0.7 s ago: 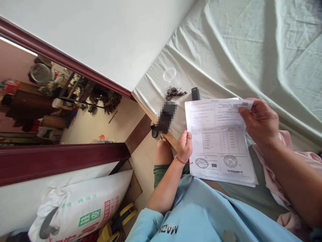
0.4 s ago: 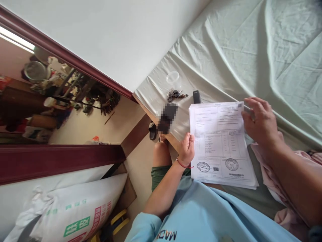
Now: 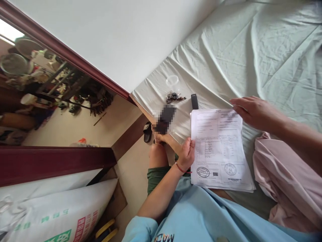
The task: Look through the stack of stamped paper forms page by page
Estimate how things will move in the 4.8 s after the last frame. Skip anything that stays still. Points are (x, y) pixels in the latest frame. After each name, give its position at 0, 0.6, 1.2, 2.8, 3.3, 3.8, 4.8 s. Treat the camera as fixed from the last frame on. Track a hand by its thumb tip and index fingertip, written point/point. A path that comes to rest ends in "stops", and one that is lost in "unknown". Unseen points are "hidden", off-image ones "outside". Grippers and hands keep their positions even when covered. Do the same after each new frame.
left hand: (194, 140)/(195, 145) (191, 134)/(194, 131) (195, 126)/(196, 131) (189, 122)/(193, 125) unknown
right hand: (234, 105)/(228, 102) (199, 115)/(199, 120) (196, 119)/(186, 118) (228, 113)/(229, 116) (227, 111)/(226, 115) (225, 112)/(225, 114) (228, 113)/(228, 115)

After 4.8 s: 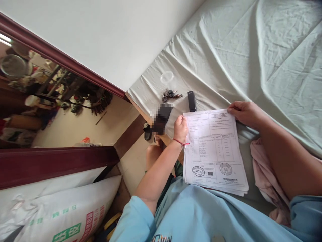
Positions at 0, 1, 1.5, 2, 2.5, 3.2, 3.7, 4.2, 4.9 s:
stack of stamped paper forms: (212, 150) (210, 149) (207, 150) (207, 151) (210, 148) (213, 148) (214, 148) (217, 152) (213, 136)
left hand: (185, 116)/(186, 122) (187, 134)/(186, 137) (183, 144)/(182, 146) (181, 147)/(182, 152) (182, 143)/(184, 148) (191, 112)/(194, 103) (187, 113)/(197, 106) (181, 113)/(183, 100) (192, 141)/(192, 150)
right hand: (227, 111)/(228, 113) (228, 113)/(229, 118) (227, 117)/(228, 122) (223, 116)/(225, 121) (225, 111)/(225, 114) (229, 110)/(228, 114) (228, 109)/(229, 114) (226, 112)/(228, 117) (236, 98)/(236, 101)

